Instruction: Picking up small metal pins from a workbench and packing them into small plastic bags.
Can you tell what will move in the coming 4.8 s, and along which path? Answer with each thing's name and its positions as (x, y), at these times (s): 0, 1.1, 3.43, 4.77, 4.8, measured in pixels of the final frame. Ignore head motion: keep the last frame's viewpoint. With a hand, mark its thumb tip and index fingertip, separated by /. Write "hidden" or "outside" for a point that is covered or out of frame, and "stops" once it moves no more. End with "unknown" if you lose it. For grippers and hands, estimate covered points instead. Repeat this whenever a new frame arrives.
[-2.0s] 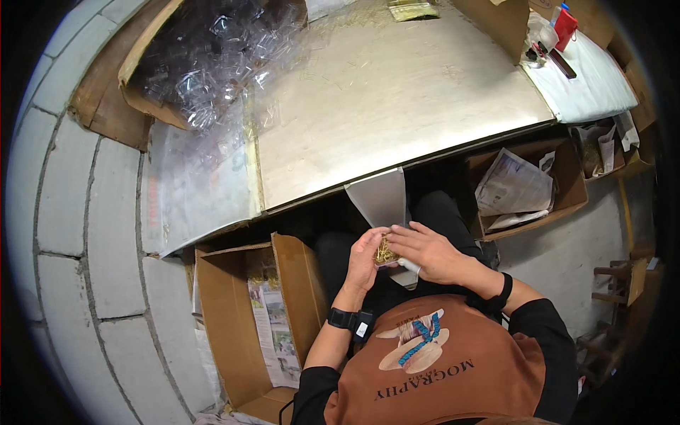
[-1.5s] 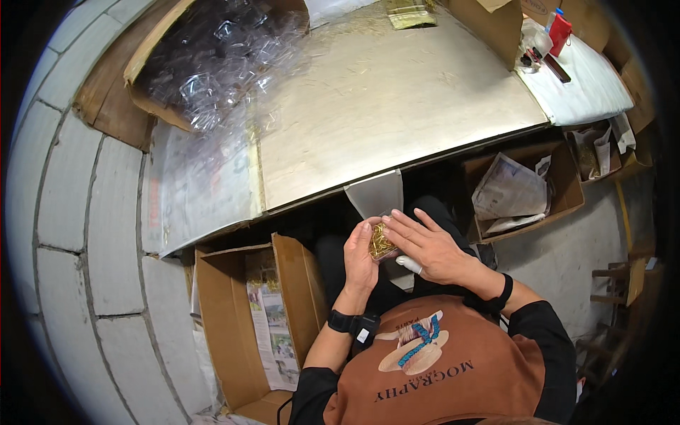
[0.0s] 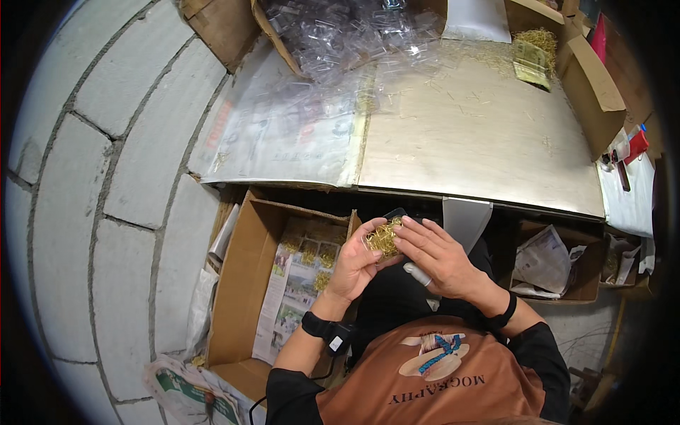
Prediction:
small clear plastic pack of gold pins: (384, 238) (360, 256) hidden (310, 278) (310, 278)
bunch of small gold pins: hidden hidden (484, 115) (459, 156) (459, 161)
left hand: (382, 252)/(384, 221) (347, 243)/(361, 234) (315, 184)/(314, 176) (419, 251)/(428, 257) (424, 251)/(433, 257)
right hand: (418, 265)/(400, 239) (374, 266)/(363, 227) (461, 123)/(458, 102) (455, 172)/(454, 150) (454, 180)/(454, 157)

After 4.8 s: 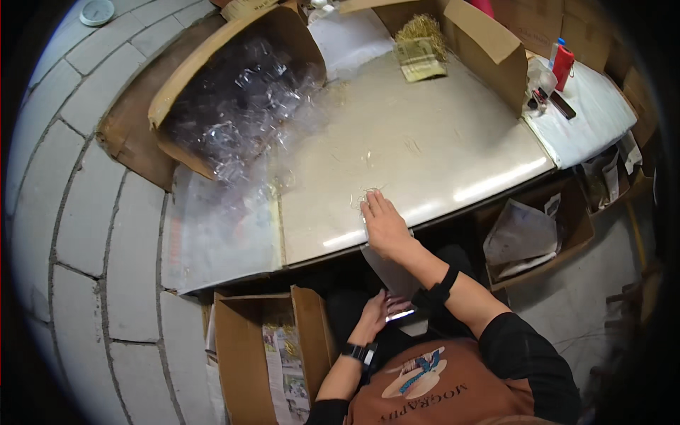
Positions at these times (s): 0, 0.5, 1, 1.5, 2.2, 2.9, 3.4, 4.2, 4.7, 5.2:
small clear plastic pack of gold pins: (398, 309) (409, 292) (402, 309) (400, 297) (395, 293) (374, 310) (399, 302) (410, 303) (398, 304) (398, 299)
bunch of small gold pins: (370, 199) (407, 291) (401, 309) hidden hidden hidden hidden hidden hidden hidden
left hand: (381, 288)/(394, 288) (396, 285)/(412, 283) (391, 295)/(405, 297) (384, 277)/(398, 275) (382, 282)/(393, 276) (373, 312)/(371, 301) (384, 290)/(397, 290) (395, 290)/(409, 290) (383, 282)/(404, 288) (382, 279)/(398, 273)
right hand: (372, 219)/(364, 198) (434, 282)/(417, 274) (428, 302)/(419, 286) (409, 307)/(399, 285) (398, 305)/(391, 270) (401, 151)/(408, 132) (380, 205)/(370, 189) (436, 292)/(423, 282) (405, 310)/(395, 289) (411, 311)/(396, 284)

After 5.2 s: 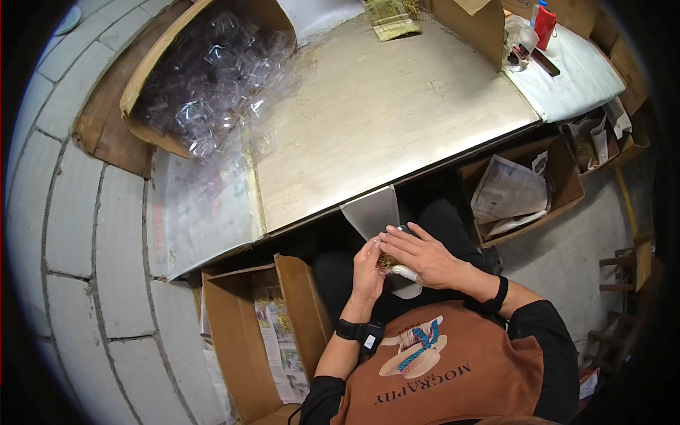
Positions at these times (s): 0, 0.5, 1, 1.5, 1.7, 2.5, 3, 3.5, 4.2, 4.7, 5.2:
small clear plastic pack of gold pins: (387, 260) (382, 255) (393, 250) (380, 245) (378, 238) (399, 220) (424, 218) (410, 224) (390, 232) (387, 239) (395, 240)
left hand: (369, 241)/(385, 234) (370, 242)/(382, 232) (376, 239)/(389, 232) (365, 236)/(373, 228) (375, 248)/(373, 222) (393, 230)/(390, 216) (405, 221)/(410, 207) (351, 236)/(384, 220) (370, 253)/(384, 219) (379, 265)/(383, 224) (397, 268)/(394, 229)
right hand: (401, 272)/(383, 244) (396, 267)/(381, 249) (392, 242)/(387, 217) (396, 278)/(381, 249) (395, 261)/(383, 237) (402, 246)/(400, 220) (445, 225)/(445, 199) (370, 252)/(362, 219) (410, 261)/(402, 253) (399, 260)/(396, 253) (392, 259)/(395, 252)

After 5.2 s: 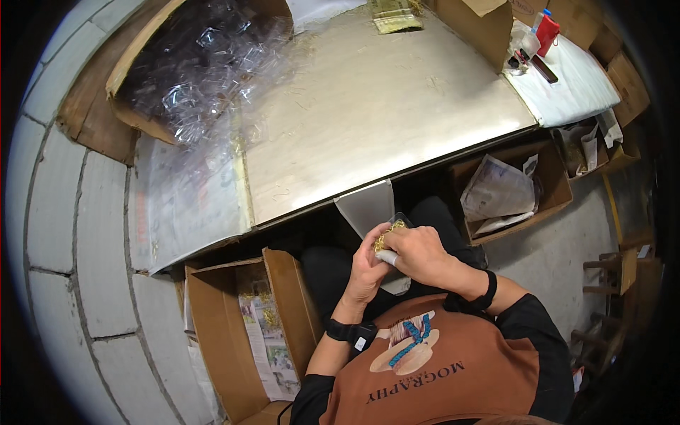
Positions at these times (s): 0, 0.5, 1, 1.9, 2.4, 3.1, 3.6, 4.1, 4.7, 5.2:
small clear plastic pack of gold pins: (389, 237) (376, 240) (377, 237) (375, 231) (374, 227) (383, 225) (226, 283) (286, 303) hidden hidden
left hand: (390, 265)/(388, 225) (369, 243)/(371, 222) (370, 237)/(371, 224) (332, 237)/(362, 216) (343, 226)/(368, 208) (375, 230)/(375, 212) (210, 288)/(217, 276) (274, 314)/(271, 306) (238, 227)/(235, 218) (218, 232)/(213, 225)
right hand: (386, 256)/(389, 249) (409, 255)/(392, 234) (418, 238)/(411, 217) (356, 263)/(337, 231) (390, 254)/(389, 242) (386, 250)/(386, 244) (374, 251)/(354, 237) (368, 261)/(353, 247) (351, 37)/(352, 27) (320, 24)/(332, 18)

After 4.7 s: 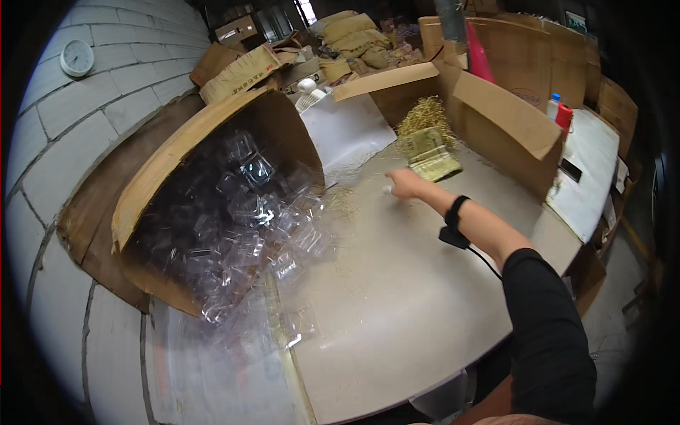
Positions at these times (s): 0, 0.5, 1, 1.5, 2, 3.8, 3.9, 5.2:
empty clear plastic pack: hidden hidden hidden hidden hidden (410, 264) (410, 272) (336, 353)
bunch of small gold pins: (340, 200) (340, 200) (377, 256) (403, 257) (405, 260) (407, 307) (407, 307) (392, 295)
left hand: (273, 388)/(268, 379) (251, 392)/(244, 384) (257, 371)/(251, 359) (345, 282)/(341, 265) (316, 299)/(306, 282) (396, 329)/(391, 319) (396, 326)/(391, 316) (279, 347)/(282, 345)
right hand: (387, 190)/(385, 176) (348, 172)/(358, 162) (371, 261)/(367, 256) (385, 278)/(381, 268) (399, 275)/(387, 269) (426, 261)/(430, 259) (427, 269)/(430, 266) (397, 289)/(394, 261)

